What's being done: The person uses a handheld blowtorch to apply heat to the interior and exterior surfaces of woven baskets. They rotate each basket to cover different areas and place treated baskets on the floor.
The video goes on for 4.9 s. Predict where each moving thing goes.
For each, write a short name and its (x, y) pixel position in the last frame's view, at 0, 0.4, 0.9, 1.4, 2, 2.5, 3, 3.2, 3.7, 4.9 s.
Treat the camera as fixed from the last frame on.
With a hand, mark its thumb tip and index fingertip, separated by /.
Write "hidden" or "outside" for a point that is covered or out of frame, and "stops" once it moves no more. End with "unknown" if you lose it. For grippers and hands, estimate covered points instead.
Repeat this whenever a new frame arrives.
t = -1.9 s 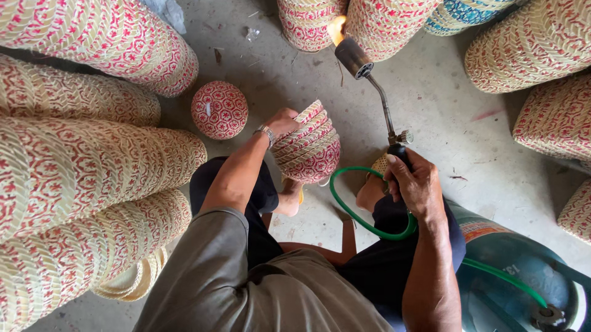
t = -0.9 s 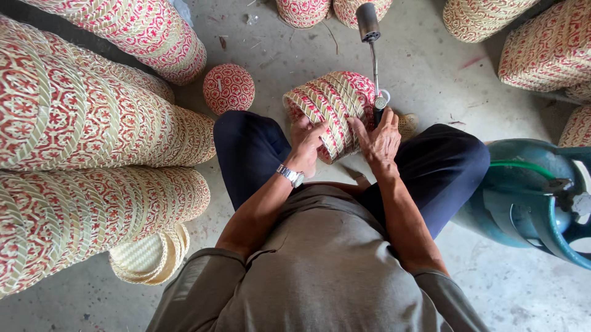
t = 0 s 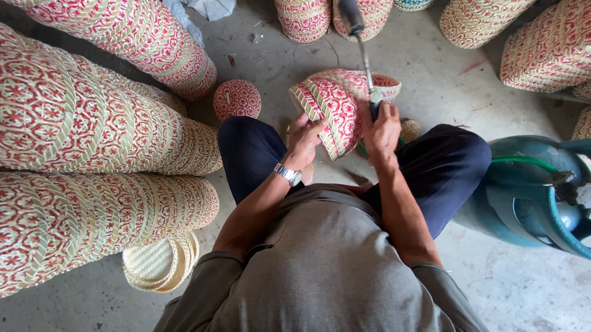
gas blowtorch with green hose: (368, 66) (349, 65) (350, 66) (352, 61) (379, 81) (360, 75) (367, 70) (360, 78) (370, 74) (345, 105)
red patterned woven dome basket with loop: (312, 120) (319, 120) (311, 115) (312, 116) (267, 55) (239, 52) (236, 64) (229, 61) (232, 59) (241, 23)
red patterned woven dome basket with loop: (332, 109) (298, 114) (249, 121) stops
red patterned woven bowl-shaped basket: (321, 114) (330, 108) (328, 101) (332, 90) (314, 148) stops
left hand: (325, 121)/(324, 112) (329, 115)/(331, 111) (329, 110)/(332, 111) (332, 108)/(333, 107) (236, 62)/(229, 40) (180, 42)/(192, 60) (185, 24)/(183, 44) (177, 21)/(178, 40) (152, 31)/(171, 31) (198, 69)/(219, 54)
right hand: (361, 108)/(379, 108) (339, 116)/(361, 109) (338, 117)/(367, 102) (351, 104)/(374, 97) (396, 123)/(399, 140) (393, 124)/(402, 141) (404, 115)/(415, 130) (404, 117)/(416, 135) (413, 115)/(423, 135) (382, 134)/(389, 147)

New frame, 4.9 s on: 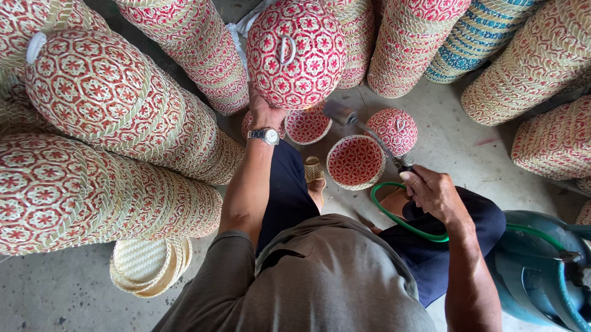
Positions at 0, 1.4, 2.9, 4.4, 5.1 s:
gas blowtorch with green hose: (377, 141) (416, 105) (389, 118) (426, 99) (410, 68)
red patterned woven dome basket with loop: (296, 53) (317, 74) (316, 80) (304, 48) (342, 82)
left hand: (249, 82)/(270, 74) (275, 66)/(283, 73) (285, 86)/(292, 81) (308, 106)/(319, 95) (343, 141)/(347, 131)
right hand: (406, 174)/(410, 188) (445, 144)/(451, 162) (414, 152)/(419, 161) (449, 142)/(453, 152) (402, 118)/(417, 121)

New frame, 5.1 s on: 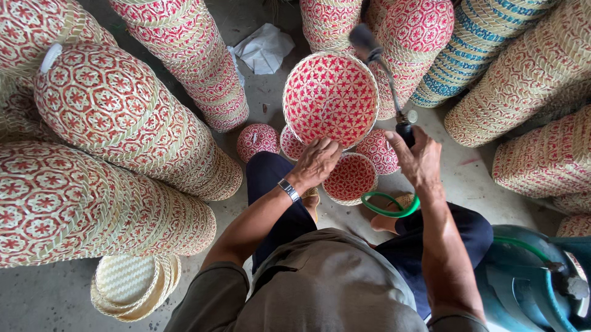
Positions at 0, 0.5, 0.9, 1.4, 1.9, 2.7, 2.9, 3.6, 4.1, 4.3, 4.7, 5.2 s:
gas blowtorch with green hose: (392, 88) (417, 89) (400, 100) (349, 141) (355, 134) (376, 139) (371, 135) (393, 145) (374, 136) (352, 141) (390, 137) (393, 148)
red patterned woven dome basket with loop: (331, 101) (364, 152) (356, 166) (332, 109) (319, 101) (303, 97) (318, 107) (312, 104) (331, 113) (336, 116) (315, 119) (300, 115)
left hand: (333, 156)/(337, 146) (351, 147)/(340, 117) (319, 148)/(313, 153) (301, 137)/(299, 128) (304, 144)/(292, 129) (286, 138)/(276, 123) (296, 140)/(294, 129) (275, 118)/(277, 112) (297, 125)/(298, 120) (299, 124)/(298, 118) (286, 104)/(281, 93) (290, 82)/(301, 69)
right hand: (387, 132)/(401, 136) (403, 139)/(419, 141) (399, 144)/(414, 142) (371, 176)/(377, 171) (367, 172)/(376, 169) (390, 180)/(396, 180) (384, 173)/(393, 174) (406, 184)/(410, 200) (386, 174)/(393, 177) (378, 184)/(383, 177) (408, 178)/(411, 194) (419, 187)/(421, 204)

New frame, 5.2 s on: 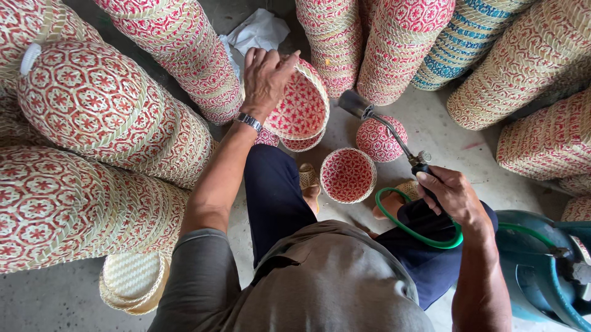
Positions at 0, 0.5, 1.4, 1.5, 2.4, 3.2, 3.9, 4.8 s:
gas blowtorch with green hose: (394, 134) (391, 126) (404, 110) (397, 107) (398, 96) (423, 111) (446, 124) (454, 109)
red patterned woven dome basket with loop: (297, 100) (319, 97) (243, 93) (240, 97) (234, 122) (245, 128) (242, 125) (261, 134)
red patterned woven dome basket with loop: (302, 142) (302, 142) (302, 142) (302, 142) (302, 142) (302, 142) (302, 142) (271, 80)
left hand: (286, 65)/(297, 50) (318, 93)/(311, 73) (205, 110)/(205, 104) (207, 123)/(208, 124) (292, 135)/(281, 117) (228, 122)/(224, 121) (232, 117)/(228, 117) (303, 149)/(302, 140)
right hand: (420, 175)/(422, 192) (414, 164)/(417, 184) (418, 149)/(412, 152) (411, 149)/(407, 154) (406, 138)/(404, 139) (439, 132)/(435, 129) (430, 126)/(426, 123) (440, 132)/(438, 125)

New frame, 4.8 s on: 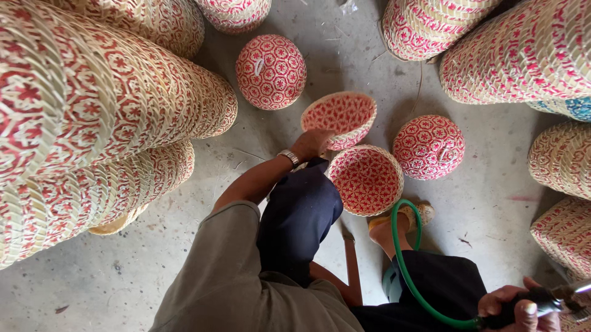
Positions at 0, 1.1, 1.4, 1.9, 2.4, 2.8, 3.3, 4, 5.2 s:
gas blowtorch with green hose: (568, 290) (465, 312) (444, 329) (427, 326) (413, 321) outside outside (410, 330) outside
red patterned woven dome basket with loop: (339, 119) (382, 171) (361, 149) (358, 112) (353, 106) (356, 191) (361, 161) (365, 139) (354, 136)
left hand: (331, 146)/(335, 133) (300, 124)/(313, 130) (261, 126)/(297, 107) (271, 116)/(300, 107) (254, 108)/(288, 90) (263, 154)/(286, 148) (280, 134)/(304, 133) (303, 127)/(319, 116) (327, 201)/(351, 195)
right hand: (523, 302)/(526, 284) outside outside outside outside outside outside outside outside

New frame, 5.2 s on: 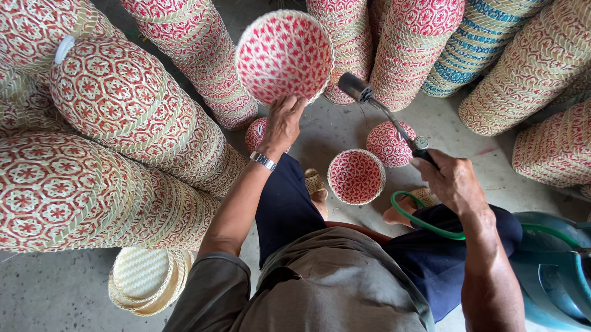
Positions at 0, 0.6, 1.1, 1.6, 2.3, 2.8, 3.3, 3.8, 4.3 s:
gas blowtorch with green hose: (392, 120) (402, 108) (428, 85) (433, 103) (420, 114) (363, 134) (361, 152) (382, 136) (358, 144)
red patterned woven dome basket with loop: (284, 59) (299, 70) (325, 85) (351, 138) (351, 134) (334, 94) (301, 80) (308, 87) (326, 94)
left hand: (296, 111)/(304, 97) (302, 130)/(307, 122) (336, 137)/(346, 123) (380, 174)/(383, 154) (311, 139)/(314, 138) (305, 131)/(302, 120) (289, 125)/(276, 113) (291, 128)/(279, 116) (304, 134)/(299, 123)
right hand: (415, 167)/(422, 167) (420, 144)/(425, 159) (397, 133)/(403, 140) (396, 145)/(404, 150) (423, 158)/(419, 170) (378, 176)/(379, 167) (389, 187)/(391, 195) (400, 172)/(402, 182) (379, 180)/(381, 179)

